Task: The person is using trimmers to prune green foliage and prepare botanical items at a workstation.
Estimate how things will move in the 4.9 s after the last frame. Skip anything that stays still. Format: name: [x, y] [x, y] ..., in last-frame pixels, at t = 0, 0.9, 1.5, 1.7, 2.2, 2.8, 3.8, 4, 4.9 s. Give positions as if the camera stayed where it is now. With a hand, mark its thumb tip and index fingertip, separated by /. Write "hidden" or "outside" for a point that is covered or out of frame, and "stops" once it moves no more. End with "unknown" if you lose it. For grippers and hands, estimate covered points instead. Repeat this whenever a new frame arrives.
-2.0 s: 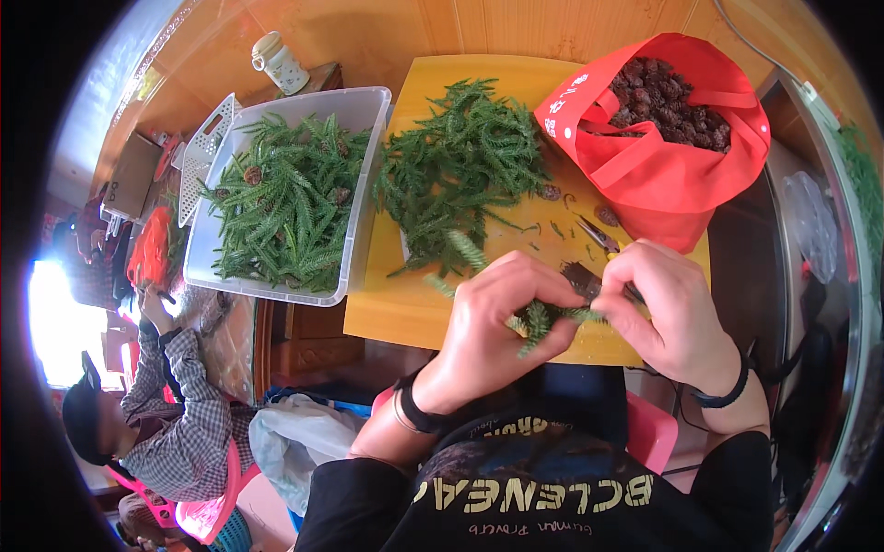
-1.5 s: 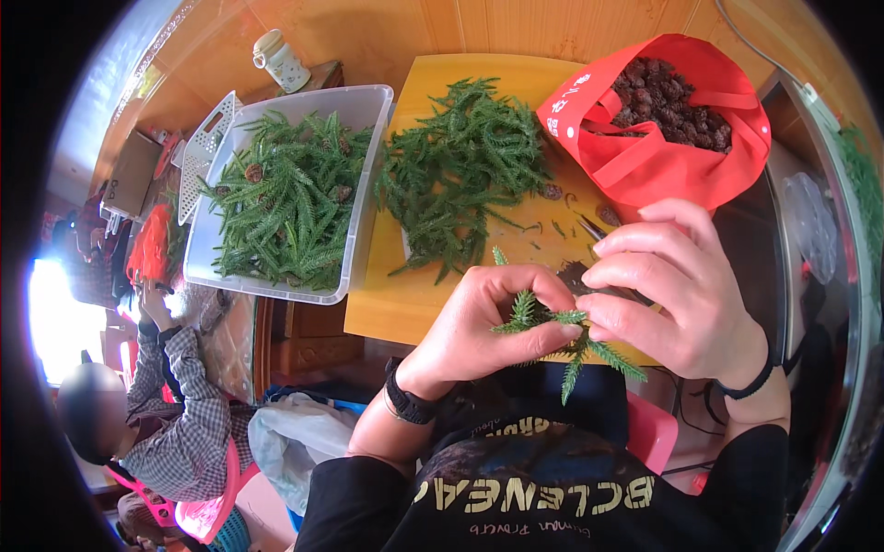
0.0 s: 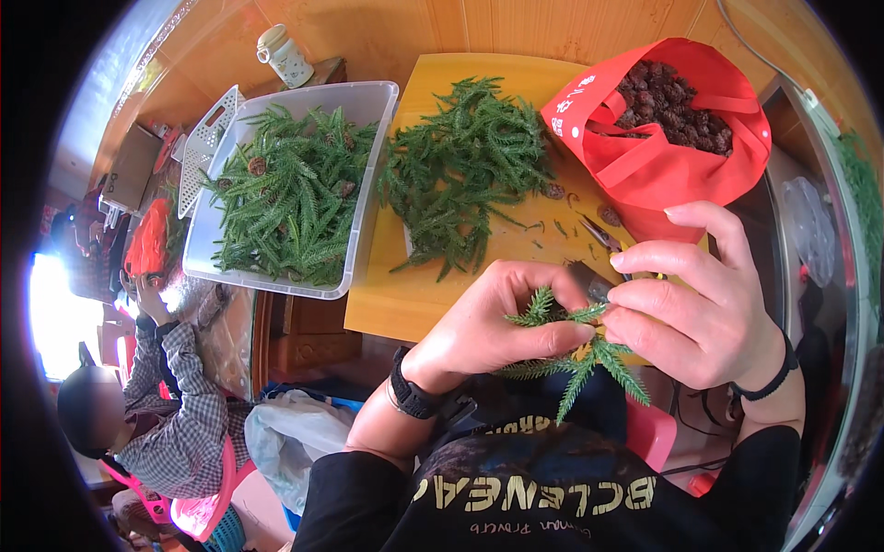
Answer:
green pine sprig with pinecone: [566, 338] [571, 331] [571, 327] [574, 329] [554, 310] [548, 287] [551, 293] [564, 312] [567, 310]
left hand: [582, 342]/[579, 324] [584, 339]/[578, 326] [585, 337]/[577, 322] [589, 341]/[578, 329] [583, 322]/[579, 307] [583, 316]/[599, 305] [575, 312]/[592, 298] [580, 324]/[576, 311] [582, 329]/[579, 313]
right hand: [625, 327]/[632, 317] [633, 326]/[638, 308] [633, 328]/[634, 292] [639, 319]/[650, 309] [637, 324]/[652, 288] [646, 305]/[652, 292] [650, 305]/[661, 293] [644, 318]/[650, 286] [632, 311]/[641, 308]

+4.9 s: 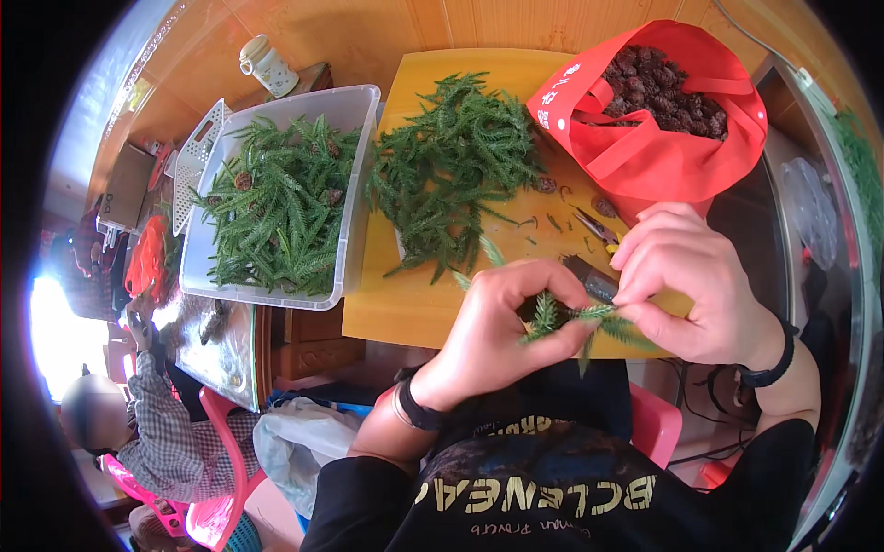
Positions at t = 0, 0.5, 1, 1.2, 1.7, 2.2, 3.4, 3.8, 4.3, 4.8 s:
green pine sprig with pinecone: [559, 312] [562, 301] [567, 318] [546, 313] [535, 308] [530, 306] [513, 311] [517, 324] [510, 333] [515, 321]
yellow and black needle-nose pliers: [612, 240] [612, 240] [612, 240] [624, 252] [676, 327] [646, 333] [625, 357] [621, 378] [642, 398] [647, 419]
left hand: [576, 330]/[573, 314] [570, 311]/[564, 297] [567, 327]/[553, 305] [567, 327]/[558, 300] [567, 324]/[547, 292] [555, 323]/[540, 294] [548, 330]/[536, 312] [556, 344]/[542, 317] [542, 342]/[545, 327] [533, 342]/[513, 316]
right hand: [628, 310]/[637, 307] [653, 270]/[654, 243] [630, 278]/[639, 258] [637, 275]/[642, 261] [678, 354]/[701, 333] [660, 359]/[690, 335] [677, 363]/[697, 351] [695, 355]/[681, 376] [703, 389]/[661, 424] [703, 450]/[666, 436]

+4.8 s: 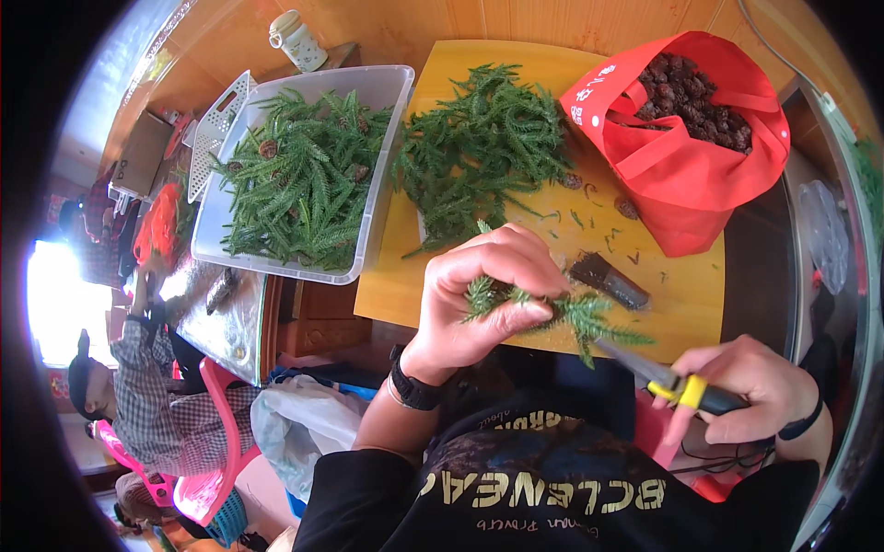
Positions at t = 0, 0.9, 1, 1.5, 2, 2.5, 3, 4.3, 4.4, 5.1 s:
yellow and black needle-nose pliers: [680, 389] [658, 303] [658, 305] [657, 305] [657, 306] [677, 287] [674, 286] [682, 302] [682, 302] [688, 290]
left hand: [558, 324]/[539, 298] [555, 301]/[542, 291] [555, 303]/[542, 294] [556, 306]/[543, 297] [557, 300]/[544, 291] [566, 303]/[551, 277] [574, 319]/[551, 274] [583, 336]/[567, 304] [584, 336]/[568, 304] [586, 321]/[576, 290]
right hand: [708, 447]/[674, 432] [673, 354]/[704, 333] [673, 354]/[707, 337] [672, 349]/[707, 337] [672, 350]/[701, 333] [681, 355]/[700, 314] [692, 334]/[721, 311] [698, 329]/[726, 307] [697, 329]/[727, 308] [693, 334]/[731, 307]

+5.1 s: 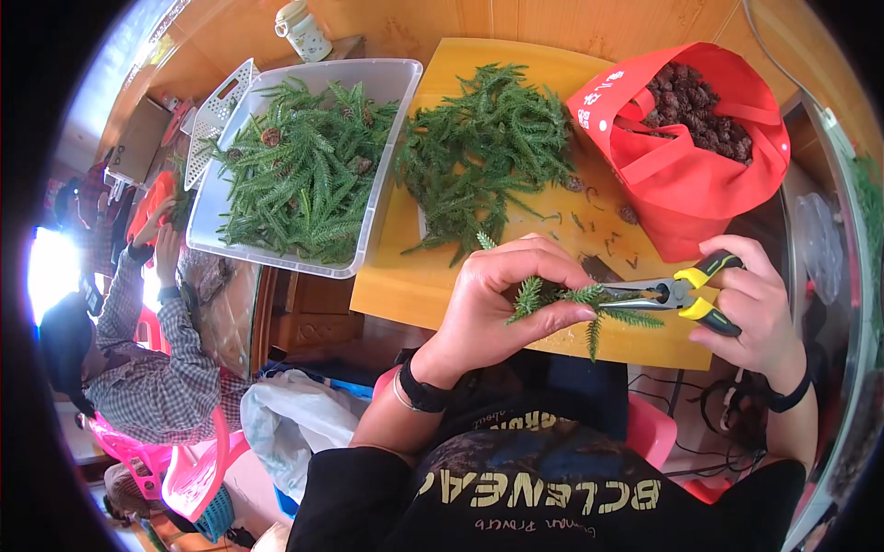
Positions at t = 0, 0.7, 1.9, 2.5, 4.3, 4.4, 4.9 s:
green pine sprig with pinecone: [558, 297] [559, 301] [536, 296] [280, 147] hidden hidden hidden
yellow and black needle-nose pliers: [687, 294] [678, 304] [705, 289] [703, 300] [674, 281] stops
left hand: [589, 321]/[580, 290] [581, 314]/[571, 297] [545, 306]/[543, 283] [245, 98]/[244, 77] unknown
right hand: [690, 338]/[728, 312] [684, 345]/[714, 320] [709, 341]/[714, 309] [706, 323]/[715, 326] [806, 236]/[801, 242] [798, 218]/[790, 223] [645, 268]/[648, 269]

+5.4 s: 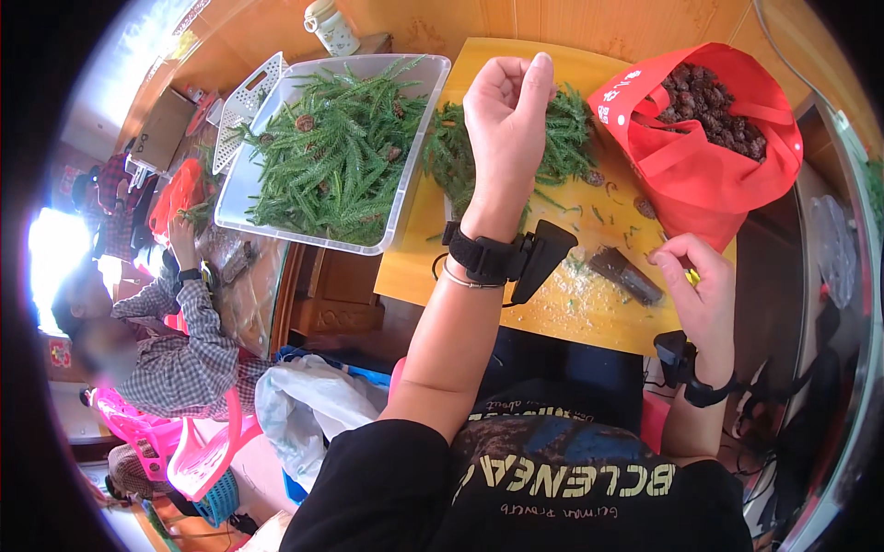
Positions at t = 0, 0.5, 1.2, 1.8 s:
left hand: [542, 60]/[545, 77] [479, 44]/[505, 83] [467, 69]/[483, 84] [492, 163]/[505, 171]

